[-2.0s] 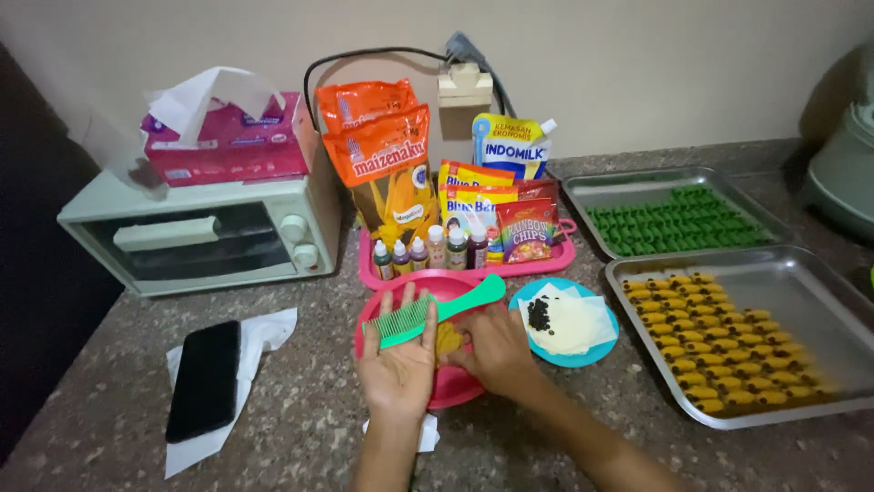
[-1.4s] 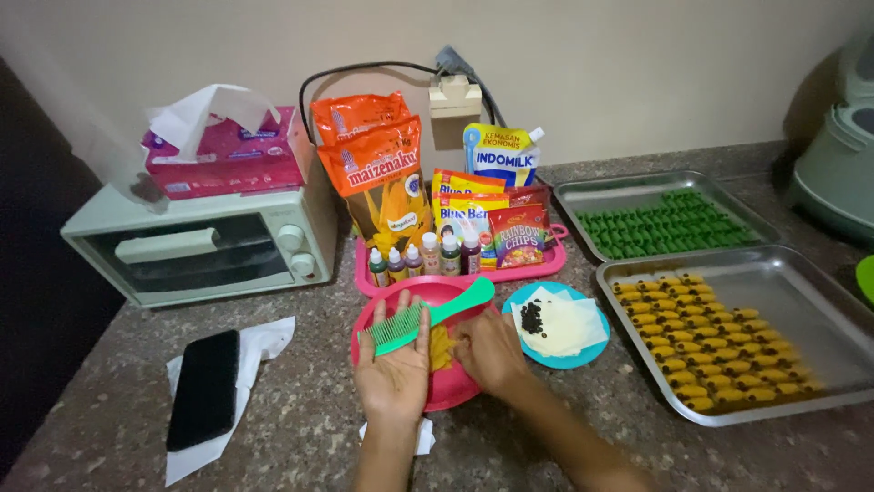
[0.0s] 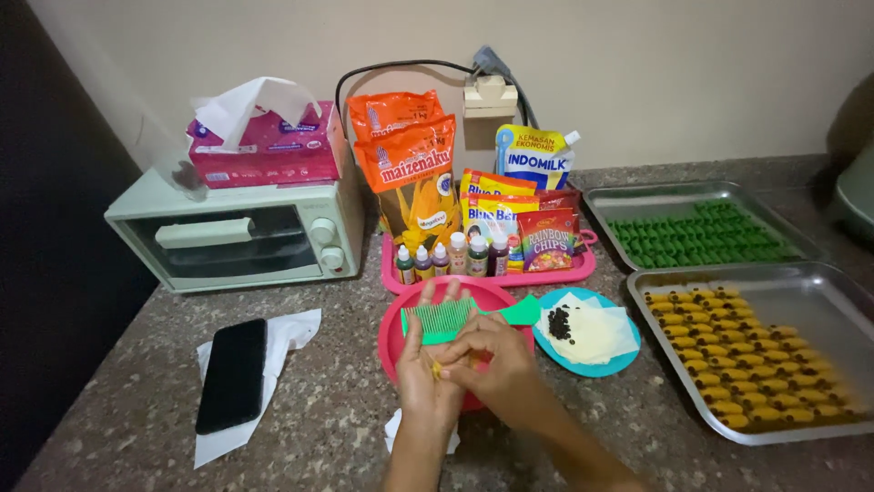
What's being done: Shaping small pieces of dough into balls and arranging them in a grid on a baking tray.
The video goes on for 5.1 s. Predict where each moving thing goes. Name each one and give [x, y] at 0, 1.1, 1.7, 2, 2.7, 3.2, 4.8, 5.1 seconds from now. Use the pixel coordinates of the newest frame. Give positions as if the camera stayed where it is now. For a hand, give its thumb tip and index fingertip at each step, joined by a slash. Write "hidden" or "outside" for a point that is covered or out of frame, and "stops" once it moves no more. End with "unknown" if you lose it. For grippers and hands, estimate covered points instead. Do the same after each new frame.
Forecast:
green plastic comb: [470, 318] [474, 314] [479, 317] [459, 310] [462, 314] [463, 313] [498, 323] [487, 323]
small yellow dough piece: [437, 369] hidden [438, 360] [421, 358] [423, 360] [424, 359] hidden hidden
left hand: [410, 314]/[431, 285] [398, 317]/[419, 283] [408, 318]/[430, 288] [386, 318]/[405, 283] [387, 321]/[408, 288] [388, 321]/[409, 287] [409, 316]/[433, 281] [450, 326]/[447, 280]
right hand: [442, 369]/[445, 364] [414, 357]/[387, 294] [466, 281]/[461, 240] [487, 356]/[488, 350] [496, 350]/[490, 361] [478, 356]/[462, 345] [462, 325]/[443, 270] [403, 332]/[384, 276]

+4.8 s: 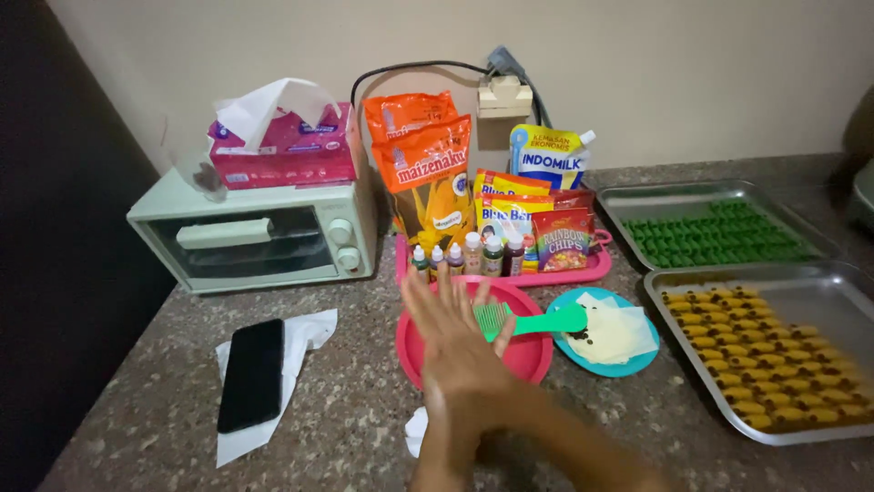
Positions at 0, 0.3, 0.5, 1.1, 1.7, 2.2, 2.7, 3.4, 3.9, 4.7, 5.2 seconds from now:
green plastic comb: [516, 324] [504, 324] [492, 319] [517, 318] [502, 316] [521, 326] [504, 324] [502, 322] [518, 332] [521, 337] [541, 340]
small yellow dough piece: hidden hidden hidden hidden hidden hidden [457, 319] [453, 332] [460, 331] [470, 330] [485, 328]
left hand: [426, 318]/[450, 283] [466, 327]/[463, 281] [446, 329]/[456, 287] [422, 318]/[451, 283] [417, 318]/[442, 283] [435, 314]/[459, 272] [434, 313]/[456, 282] [427, 315]/[454, 281] [443, 312]/[475, 279] [450, 320]/[475, 291] [469, 316]/[496, 294]
right hand: [480, 326]/[461, 272] [423, 333]/[404, 278] [416, 336]/[394, 292] [430, 286]/[441, 245] [448, 332]/[442, 289] [445, 261]/[453, 218] [464, 237]/[463, 202] [451, 338]/[445, 322] [440, 256]/[448, 254] [478, 338]/[477, 324] [614, 309]/[613, 312]

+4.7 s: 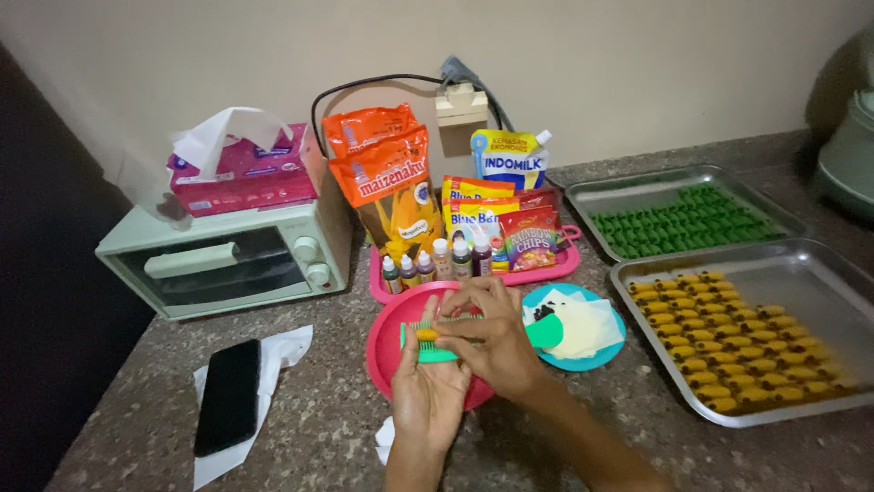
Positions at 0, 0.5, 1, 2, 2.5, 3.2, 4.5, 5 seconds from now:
green plastic comb: [481, 338] [500, 340] [504, 321] [545, 345] [543, 350] [484, 336] [526, 381] [519, 371]
small yellow dough piece: [427, 335] [443, 332] [451, 326] [498, 338] [502, 341] [436, 342] [498, 353] [486, 348]
left hand: [409, 326]/[435, 296] [425, 322]/[454, 298] [436, 319]/[455, 294] [477, 325]/[502, 319] [481, 329]/[508, 320] [415, 341]/[435, 309] [481, 339]/[511, 328] [470, 338]/[492, 333]
right hand: [433, 343]/[430, 328] [577, 303]/[576, 306] [584, 328]/[594, 338] [511, 345]/[515, 346] [502, 341]/[508, 338] [577, 328]/[567, 338] [499, 339]/[498, 343] [479, 356]/[481, 345]

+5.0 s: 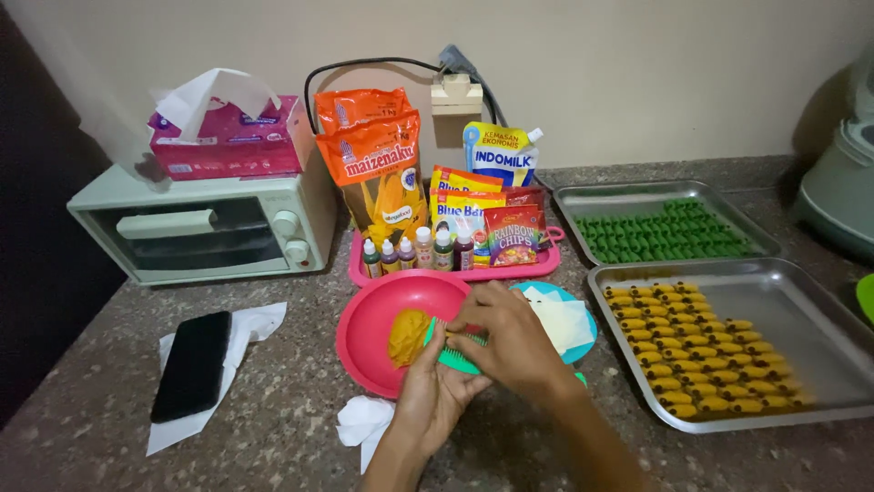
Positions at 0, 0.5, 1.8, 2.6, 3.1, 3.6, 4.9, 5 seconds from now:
green plastic comb: [485, 359] [483, 343] [439, 328] [424, 324] [401, 286] [412, 291] stops
small yellow dough piece: [454, 334] [443, 329] [740, 307] [732, 314] hidden hidden hidden hidden
left hand: [439, 323]/[463, 320] [417, 320]/[451, 311] [408, 323]/[438, 309] [417, 329]/[421, 298] [333, 300]/[360, 274] [351, 297]/[372, 275] stops
right hand: [446, 341]/[449, 330] [454, 343]/[448, 317] [744, 312]/[740, 307] [740, 300]/[734, 300] [599, 296]/[593, 300] [423, 341]/[410, 310] [436, 337]/[426, 323] [418, 340]/[398, 322]

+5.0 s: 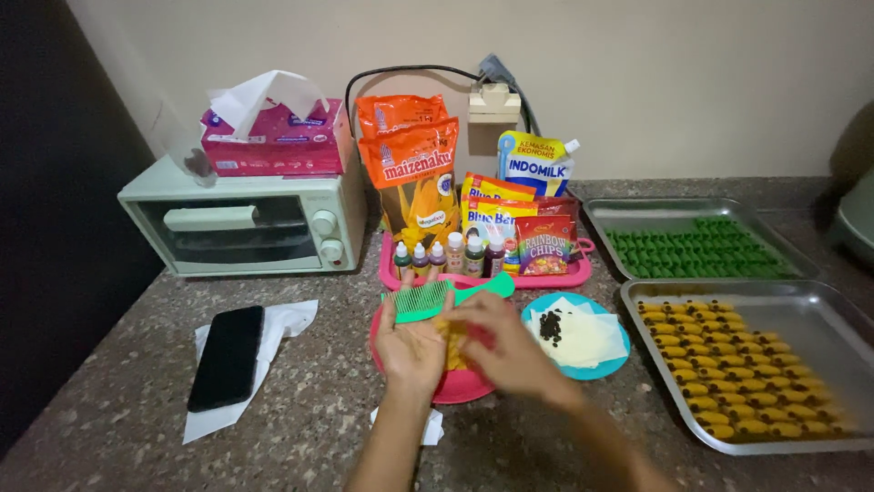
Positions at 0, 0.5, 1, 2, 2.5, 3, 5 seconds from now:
green plastic comb: [449, 298] [446, 296] [445, 301] [445, 299] [445, 302] [464, 300] [481, 314]
small yellow dough piece: [442, 323] [414, 342] [415, 343] [415, 342] [413, 343] [424, 345] hidden
left hand: [387, 296]/[407, 272] [383, 300]/[402, 279] [383, 303]/[403, 281] [383, 304]/[402, 283] [383, 306]/[401, 284] [396, 293]/[420, 274] [421, 317]/[435, 277]
right hand: [459, 344]/[440, 324] [476, 339]/[463, 335] [469, 356]/[464, 340] [476, 370]/[481, 365] [479, 377]/[480, 379] [447, 345]/[442, 327] [393, 298]/[380, 249]

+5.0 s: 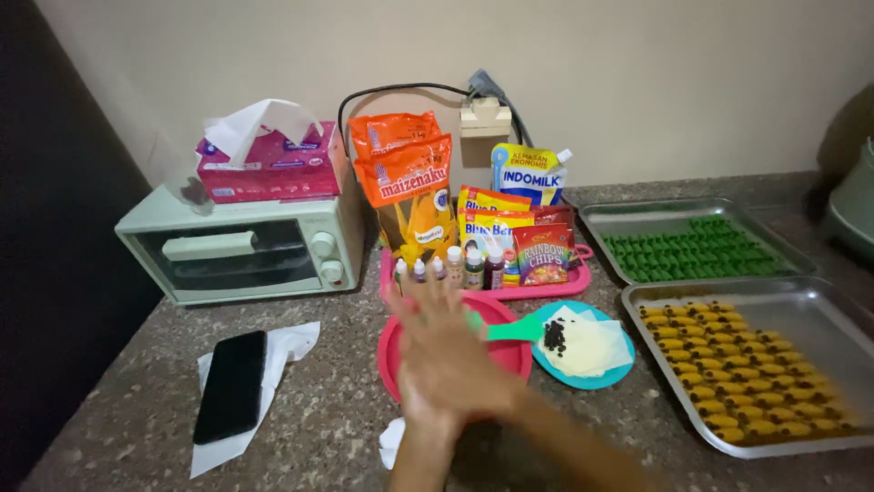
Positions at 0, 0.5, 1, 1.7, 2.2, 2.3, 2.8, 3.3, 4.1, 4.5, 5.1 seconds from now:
green plastic comb: [486, 331] [461, 331] [492, 332] [471, 327] [482, 329] [480, 335] [501, 341] [495, 348] [484, 349] [485, 346] [495, 357]
small yellow dough piece: hidden hidden [448, 379] [450, 387] [452, 395] [452, 397] hidden hidden [434, 346] [432, 375] [446, 353]
left hand: [426, 337]/[438, 296] [392, 322]/[408, 288] [404, 328]/[430, 290] [392, 331]/[409, 293] [394, 333]/[406, 282] [396, 333]/[432, 286] [412, 345]/[430, 299] [418, 344]/[439, 306] [410, 347]/[439, 316] [411, 351]/[436, 313] [419, 346]/[442, 312]
right hand: [397, 321]/[382, 272] [406, 323]/[399, 270] [406, 305]/[395, 263] [387, 331]/[373, 289] [420, 327]/[405, 288] [428, 297]/[410, 265] [413, 318]/[400, 266] [413, 270]/[408, 232] [425, 359]/[420, 329] [428, 363]/[426, 342] [447, 287]/[433, 283]

